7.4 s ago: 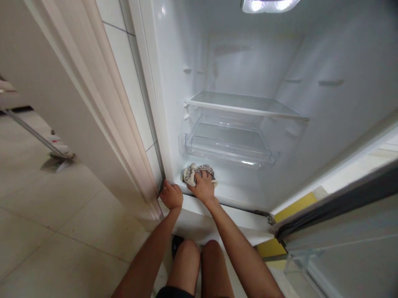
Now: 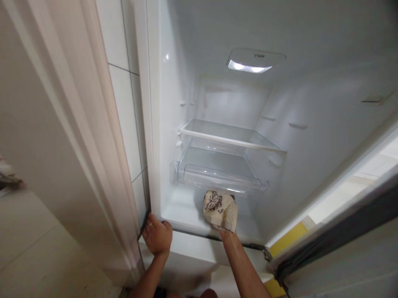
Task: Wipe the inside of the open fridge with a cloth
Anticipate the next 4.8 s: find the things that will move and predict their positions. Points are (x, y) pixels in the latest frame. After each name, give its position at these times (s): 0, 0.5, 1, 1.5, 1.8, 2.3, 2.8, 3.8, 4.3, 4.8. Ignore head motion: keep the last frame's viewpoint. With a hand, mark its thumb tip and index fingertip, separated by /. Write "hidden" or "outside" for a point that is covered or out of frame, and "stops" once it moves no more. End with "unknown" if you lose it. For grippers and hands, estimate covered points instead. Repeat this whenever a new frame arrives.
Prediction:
brown and cream patterned cloth: (220, 209) (225, 232) (236, 278) outside (201, 280) (165, 260) (160, 145) (201, 157) (219, 159) (237, 161)
left hand: (160, 220)/(150, 214) (161, 223)/(149, 214) (147, 251)/(184, 229) unknown

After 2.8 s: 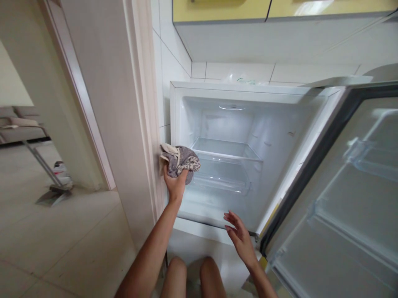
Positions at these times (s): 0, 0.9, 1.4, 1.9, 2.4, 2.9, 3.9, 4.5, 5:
brown and cream patterned cloth: (181, 162) (206, 167) (220, 168) (234, 169) (232, 181) (203, 175) (221, 174) (231, 174) (228, 181)
left hand: (186, 167)/(174, 159) (211, 161)/(209, 159) unknown
right hand: (229, 225)/(228, 212) (230, 193)/(241, 184) (226, 194)/(240, 185) (226, 192)/(239, 184) (227, 192)/(240, 184) (227, 192)/(241, 184) (228, 193)/(240, 183) stops

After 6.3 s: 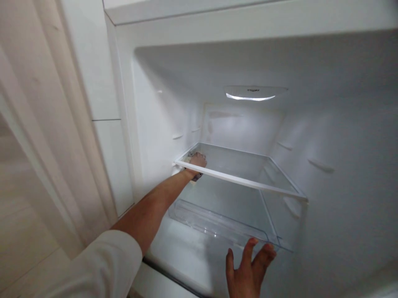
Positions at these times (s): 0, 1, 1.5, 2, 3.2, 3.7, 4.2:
brown and cream patterned cloth: (195, 165) (234, 170) (249, 187) (273, 215) (204, 165) (229, 168) (254, 170)
left hand: (202, 164)/(203, 164) (233, 161)/(234, 159) unknown

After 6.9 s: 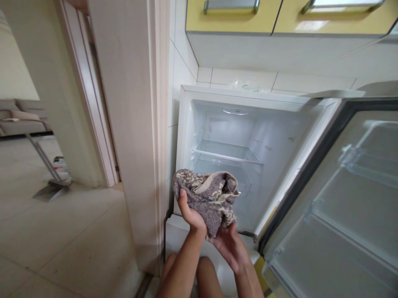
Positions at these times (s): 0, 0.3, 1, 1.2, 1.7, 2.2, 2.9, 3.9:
brown and cream patterned cloth: (208, 197) (214, 199) (212, 196) (218, 197) (191, 208) (211, 185) (221, 138) hidden
left hand: (179, 191)/(182, 180) (195, 191)/(199, 189) (215, 230)/(223, 201) (197, 215)/(194, 196) (191, 210)/(187, 204) unknown
right hand: (232, 222)/(215, 209) (231, 206)/(237, 191) (222, 193)/(228, 180) (231, 190)/(234, 181) (198, 215)/(204, 182) (195, 208)/(199, 184) (215, 138)/(219, 135) unknown

